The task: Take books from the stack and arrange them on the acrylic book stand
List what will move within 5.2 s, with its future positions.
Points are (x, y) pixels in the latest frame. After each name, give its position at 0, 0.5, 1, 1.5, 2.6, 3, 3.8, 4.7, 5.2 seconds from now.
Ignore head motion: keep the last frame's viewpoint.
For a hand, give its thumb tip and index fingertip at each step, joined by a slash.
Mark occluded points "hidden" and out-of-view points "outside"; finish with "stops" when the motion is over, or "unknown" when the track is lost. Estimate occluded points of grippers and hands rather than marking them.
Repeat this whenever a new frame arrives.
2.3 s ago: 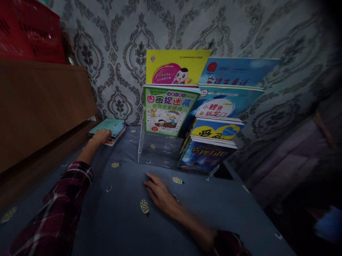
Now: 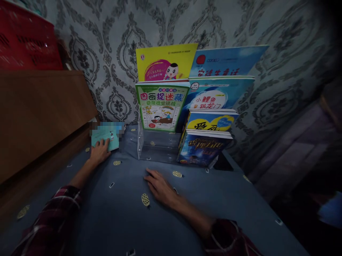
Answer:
teal Journey to the West book: (105, 139) (104, 141) (103, 149) (103, 158) (116, 181) (129, 189) (149, 199) (151, 198) (151, 197)
left hand: (109, 151)/(109, 139) (102, 155)/(108, 142) (101, 164)/(108, 151) (101, 174)/(109, 161) (107, 168)/(104, 163) (117, 177)/(113, 170) (132, 181)/(141, 175) (129, 182)/(140, 175) (135, 181)/(142, 175)
right hand: (148, 183)/(143, 179) (148, 183)/(142, 179) (148, 182)/(142, 179) (147, 182)/(142, 179) (147, 182)/(141, 179) (151, 173)/(146, 173) (141, 192)/(136, 181) (158, 198)/(154, 181) (162, 197)/(158, 182)

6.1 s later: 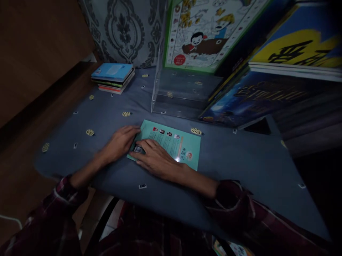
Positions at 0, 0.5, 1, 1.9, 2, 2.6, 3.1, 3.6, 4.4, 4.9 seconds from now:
left hand: (135, 136)/(143, 133) (129, 150)/(138, 141) (140, 131)/(150, 123) (143, 129)/(150, 124) (148, 130)/(154, 126) (189, 148)/(203, 145) (178, 165)/(200, 169) (184, 186)/(199, 183) (178, 184)/(184, 164) (173, 177)/(179, 163)
right hand: (135, 161)/(130, 155) (140, 152)/(135, 146) (146, 136)/(145, 125) (185, 150)/(179, 137) (194, 150)/(187, 139) (214, 145)/(206, 129) (205, 149)/(199, 132) (197, 152)/(191, 141) (195, 153)/(190, 141) (195, 154)/(189, 142)

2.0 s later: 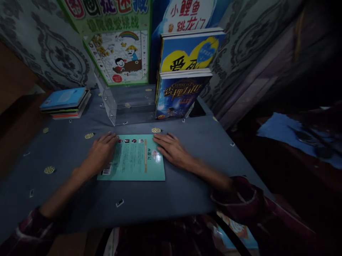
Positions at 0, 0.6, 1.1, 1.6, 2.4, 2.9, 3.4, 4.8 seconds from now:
teal Journey to the West book: (133, 156) (134, 156) (135, 155) (133, 156) (132, 157) (132, 157) (131, 153) (121, 134)
left hand: (114, 145)/(120, 138) (153, 148)/(163, 141) (147, 166)/(165, 163) (157, 184)/(168, 175) (152, 184)/(152, 163) (146, 180)/(148, 165) (142, 168)/(145, 163) (76, 138)/(90, 138)
right hand: (157, 148)/(149, 140) (166, 138)/(158, 128) (163, 144)/(155, 132) (159, 149)/(152, 141) (158, 151)/(152, 142) (158, 151)/(151, 142) (163, 150)/(151, 143) (134, 148)/(133, 141)

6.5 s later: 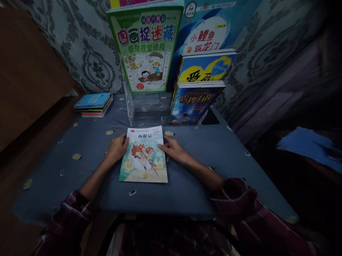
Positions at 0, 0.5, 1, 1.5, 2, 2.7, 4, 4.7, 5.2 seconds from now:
left hand: (127, 138)/(129, 137) (129, 136)/(130, 136) (129, 135)/(132, 133) (130, 132)/(134, 130) (130, 132)/(134, 129) (129, 131)/(132, 130) (130, 134)/(133, 132) (129, 135)/(136, 128) (134, 134)/(139, 129)
right hand: (155, 146)/(155, 139) (155, 143)/(155, 137) (154, 142)/(156, 136) (156, 141)/(157, 136) (157, 141)/(157, 136) (163, 143)/(162, 132) (164, 145)/(159, 138) (140, 138)/(135, 131) (138, 138)/(135, 130)

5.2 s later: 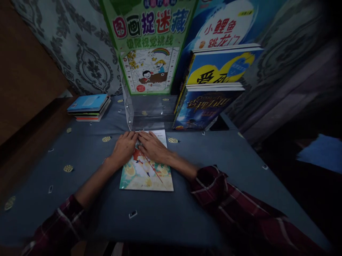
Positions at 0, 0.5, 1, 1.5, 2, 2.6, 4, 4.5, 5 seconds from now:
left hand: (133, 142)/(139, 135) (138, 139)/(141, 135) (138, 140)/(143, 133) (138, 139)/(142, 132) (144, 141)/(150, 135) (154, 139)/(161, 132) (168, 165)/(167, 147) (169, 185)/(174, 184) (162, 191)/(172, 188)
right hand: (138, 146)/(135, 137) (144, 147)/(141, 137) (158, 144)/(155, 136) (158, 143)/(156, 136) (164, 138)/(158, 135) (169, 135)/(161, 127) (164, 139)/(160, 132) (162, 148)/(158, 137) (162, 168)/(156, 154)

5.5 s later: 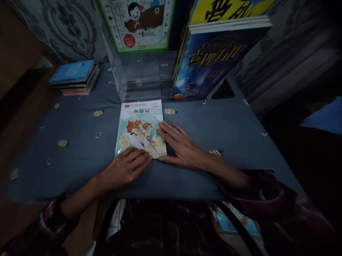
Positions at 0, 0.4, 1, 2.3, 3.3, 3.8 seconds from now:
left hand: (141, 166)/(152, 159) (133, 165)/(147, 158) (121, 162)/(130, 159) (123, 119)/(130, 105) (123, 119)/(130, 106) (130, 112)/(137, 108)

